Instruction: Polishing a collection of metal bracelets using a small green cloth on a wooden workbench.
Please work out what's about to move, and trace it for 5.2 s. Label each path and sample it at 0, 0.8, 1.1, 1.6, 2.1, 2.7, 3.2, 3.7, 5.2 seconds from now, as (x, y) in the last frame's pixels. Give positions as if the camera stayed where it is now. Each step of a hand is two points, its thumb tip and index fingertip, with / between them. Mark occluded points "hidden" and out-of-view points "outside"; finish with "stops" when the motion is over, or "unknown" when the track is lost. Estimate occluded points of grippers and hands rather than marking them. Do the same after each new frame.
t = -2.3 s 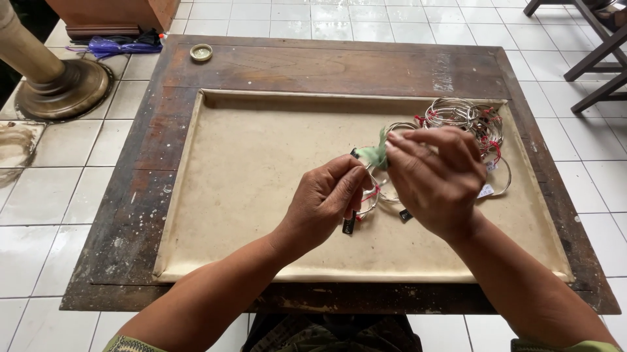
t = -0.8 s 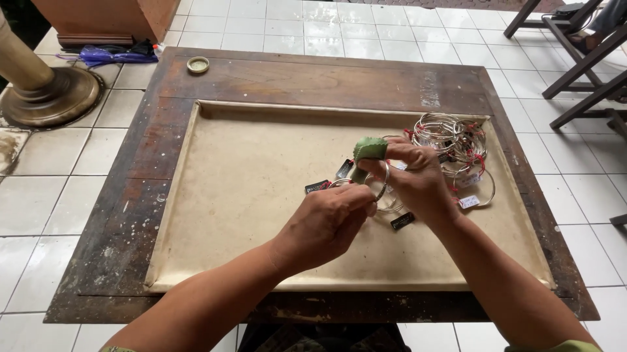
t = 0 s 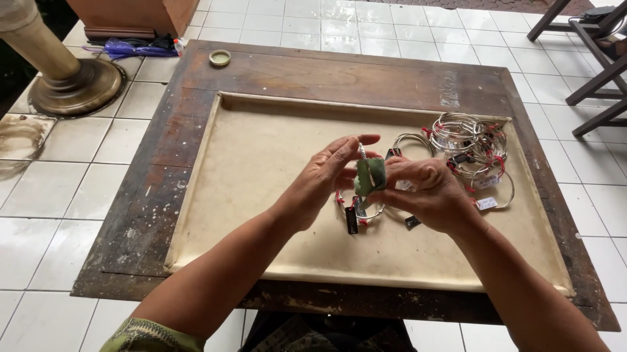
small green polishing cloth: (370, 176) (353, 187) (355, 197) (397, 137) (385, 149) (376, 156) (384, 145) (374, 146) (380, 155)
silver bracelet with red string and tag: (364, 168) (352, 178) (370, 178) (379, 157) (378, 162) (377, 179) (382, 172) (382, 168) (385, 177)
left hand: (358, 137)/(379, 137) (344, 144)/(366, 151) (373, 161)/(381, 149) (354, 151)/(372, 160) (363, 169)/(378, 174) (373, 184)/(384, 192) (371, 176)/(381, 190) (375, 178)/(385, 194) (379, 185)/(386, 204)
right hand: (369, 199)/(372, 195) (353, 209)/(357, 202) (342, 214)/(348, 206) (392, 153)/(395, 143) (395, 166)/(389, 134) (388, 162)/(377, 155) (398, 148)/(389, 140) (391, 149)/(380, 142) (394, 160)/(380, 150)

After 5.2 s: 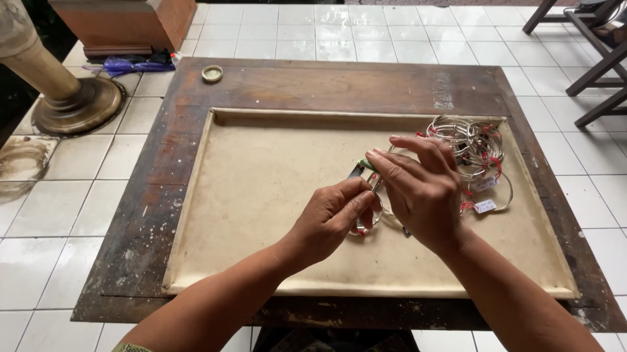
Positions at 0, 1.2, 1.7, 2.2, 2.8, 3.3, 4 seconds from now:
small green polishing cloth: (369, 163) (373, 172) (346, 198) (350, 205) (394, 154) (361, 186) (367, 174)
silver bracelet with red string and tag: (375, 186) (372, 186) (345, 176) (346, 177) (339, 162) (374, 186) (382, 193)
left hand: (369, 194)/(378, 212) (362, 194)/(363, 209) (338, 157)/(358, 137) (352, 177)/(360, 137) (328, 156)/(344, 123) (386, 219)/(381, 165) (392, 234)/(378, 150)
right hand: (384, 168)/(369, 159) (381, 171)/(378, 162) (354, 206)/(350, 195) (350, 216)/(349, 200) (414, 159)/(398, 143) (380, 171)/(383, 171) (378, 167)/(382, 161)

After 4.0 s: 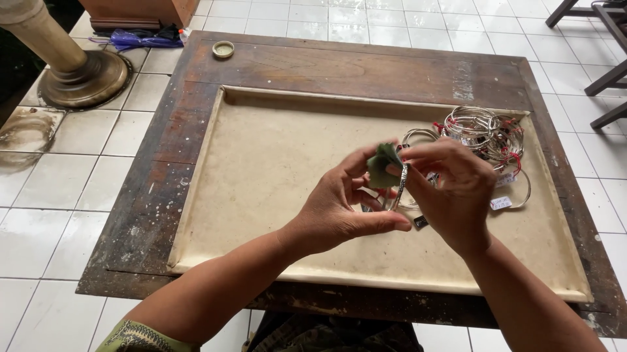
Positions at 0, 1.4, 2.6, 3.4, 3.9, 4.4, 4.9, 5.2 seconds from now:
silver bracelet with red string and tag: (399, 186) (399, 182) (385, 192) (386, 193) (389, 186) stops
left hand: (408, 229)/(397, 141) (398, 211)/(386, 117) (397, 211)/(400, 179) (398, 193)/(395, 183) (403, 218)/(401, 171) (405, 218)/(383, 117) (403, 218)/(397, 148) (402, 216)/(397, 148)
right hand: (396, 159)/(402, 153) (385, 163)/(399, 158) (391, 178)/(393, 184) (390, 177)/(395, 189) (401, 162)/(405, 174) (382, 160)/(397, 159) (398, 158)/(406, 169) (402, 155)/(402, 168)

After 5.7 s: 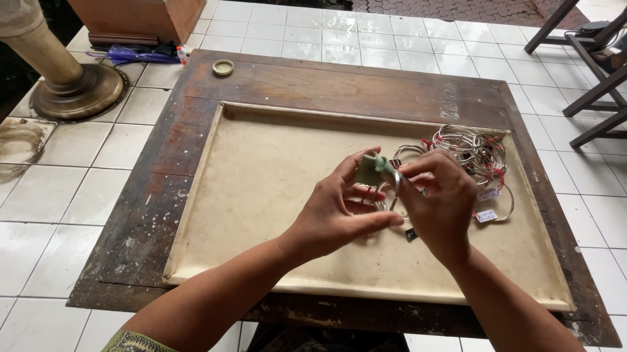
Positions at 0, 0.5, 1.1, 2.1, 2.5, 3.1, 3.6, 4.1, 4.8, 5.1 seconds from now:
small green polishing cloth: (373, 169) (479, 135) hidden (414, 158) (447, 153) (420, 146) (387, 178) (376, 175) (392, 153) (386, 176)
silver bracelet with red string and tag: (390, 192) (359, 176) (359, 185) (363, 181) stops
silver bracelet with red string and tags: (411, 161) (411, 161) (410, 163) (384, 176) (410, 172) (380, 171) (384, 173) (382, 196) (391, 186) (385, 201)
left hand: (399, 224)/(379, 149) (365, 179)/(366, 143) (366, 219)/(381, 171) (373, 179)/(378, 170) (371, 196)/(378, 184) (374, 179)/(385, 174) (367, 175)/(381, 180) (379, 191)/(384, 203) (380, 193)/(389, 204) (386, 198)/(391, 213)
right hand: (389, 172)/(400, 172) (486, 137)/(501, 124) (416, 152)/(415, 147) (399, 158)/(396, 154) (427, 155)/(428, 149) (425, 155)/(415, 138) (393, 175)/(389, 164) (388, 186)/(382, 195) (397, 161)/(408, 168) (391, 191)/(394, 207)

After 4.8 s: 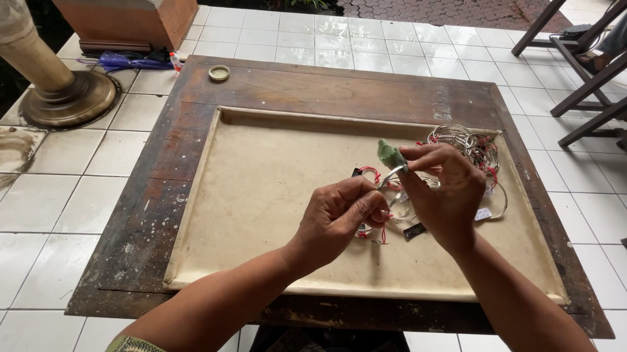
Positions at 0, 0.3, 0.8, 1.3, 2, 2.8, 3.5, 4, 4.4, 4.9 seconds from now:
small green polishing cloth: (390, 154) (384, 176) (389, 160) (388, 163) (386, 160) (377, 171) (382, 161) (424, 142) (372, 169) (375, 164)
silver bracelet with red string and tags: (390, 187) (384, 202) (392, 187) (397, 185) (395, 185) (387, 199) (391, 186) (365, 158) (377, 177) (382, 181)
left hand: (379, 193)/(388, 204) (385, 199)/(390, 213) (382, 199)/(392, 208) (386, 204)/(389, 211) (390, 203)/(393, 212) (384, 198)/(392, 206) (381, 203)/(384, 211) (342, 161)/(352, 170) (370, 187)/(376, 193) (375, 191)/(379, 205)
right hand: (394, 162)/(406, 169) (390, 191)/(393, 207) (400, 161)/(404, 181) (399, 167)/(417, 168) (398, 161)/(413, 171) (387, 179)/(390, 193) (405, 159)/(408, 177) (433, 143)/(438, 133) (379, 168)/(391, 169) (385, 160)/(396, 174)

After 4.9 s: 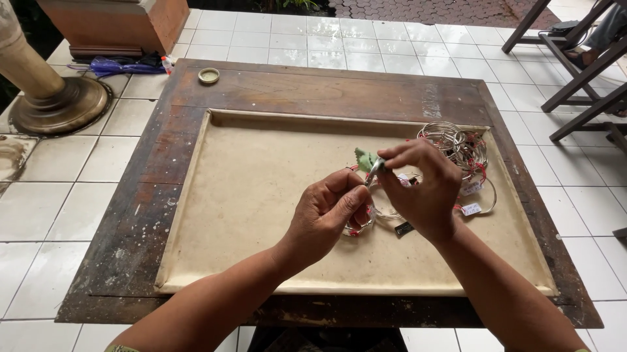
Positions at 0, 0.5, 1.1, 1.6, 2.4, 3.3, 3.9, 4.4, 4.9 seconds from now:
small green polishing cloth: (365, 160) (361, 168) (370, 163) (356, 173) (363, 170) (366, 161) (352, 176) (365, 159) (356, 169)
silver bracelet with red string and tags: (372, 177) (363, 185) (374, 184) (374, 188) (378, 185) (376, 179) (379, 189) (373, 183) (388, 190)
left hand: (366, 188)/(370, 201) (361, 183)/(371, 202) (368, 187)/(375, 208) (380, 212)/(378, 233) (374, 209)/(372, 233) (371, 195)/(375, 212) (381, 217)/(379, 232) (365, 190)/(370, 215) (379, 218)/(378, 228)
right hand: (375, 157)/(386, 170) (370, 170)/(366, 175) (378, 164)/(385, 177) (362, 171)/(367, 172) (367, 168)/(374, 166) (375, 159)/(384, 162) (354, 177)/(367, 181) (373, 163)/(381, 169) (361, 172)/(373, 180)

